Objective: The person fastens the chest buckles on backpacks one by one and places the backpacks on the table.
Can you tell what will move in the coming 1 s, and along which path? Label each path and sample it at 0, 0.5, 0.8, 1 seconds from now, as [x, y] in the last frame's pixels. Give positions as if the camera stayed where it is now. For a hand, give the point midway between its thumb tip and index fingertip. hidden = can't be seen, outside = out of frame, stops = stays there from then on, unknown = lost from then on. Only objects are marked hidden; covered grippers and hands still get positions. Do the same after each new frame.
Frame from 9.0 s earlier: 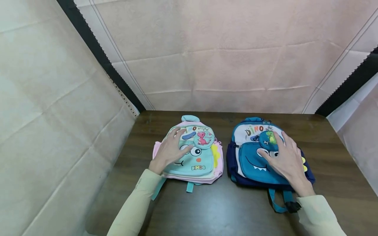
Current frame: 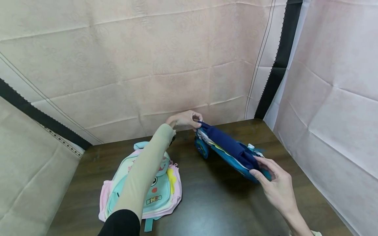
navy blue dinosaur backpack: [232, 151] [230, 155] [229, 157] [227, 157]
right hand: [252, 163] [267, 157] [262, 163] [260, 163]

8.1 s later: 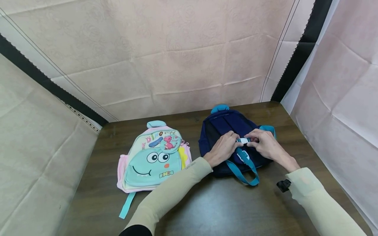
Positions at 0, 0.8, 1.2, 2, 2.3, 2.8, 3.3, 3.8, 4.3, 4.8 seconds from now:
left hand: [240, 142] [233, 144] [226, 144] [194, 134] [180, 129] [173, 131] [174, 132] [172, 130] [171, 127] [170, 120]
right hand: [246, 141] [244, 144] [237, 145] [199, 166] [193, 169] [190, 169] [185, 168] [184, 171] [185, 169] [185, 164]

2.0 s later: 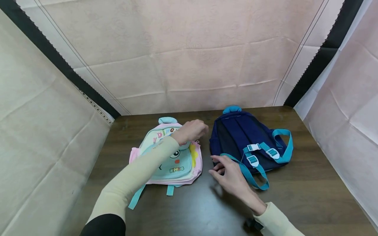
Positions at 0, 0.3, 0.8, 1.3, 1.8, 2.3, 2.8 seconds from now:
left hand: [205, 133] [191, 127] [184, 128] [185, 129] [183, 128] [182, 125] [182, 117]
right hand: [209, 165] [203, 167] [200, 167] [194, 166] [194, 168] [194, 167] [196, 162]

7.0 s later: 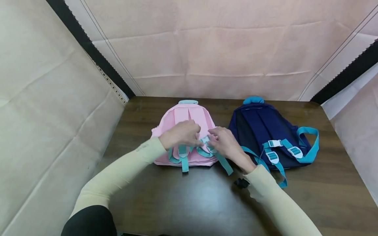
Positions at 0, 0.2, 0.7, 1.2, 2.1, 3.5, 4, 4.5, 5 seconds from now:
left hand: [197, 140] [196, 146] [189, 140] [181, 140] [183, 139] [185, 139] stops
right hand: [207, 137] [202, 141] [199, 143] [188, 146] [189, 138] stops

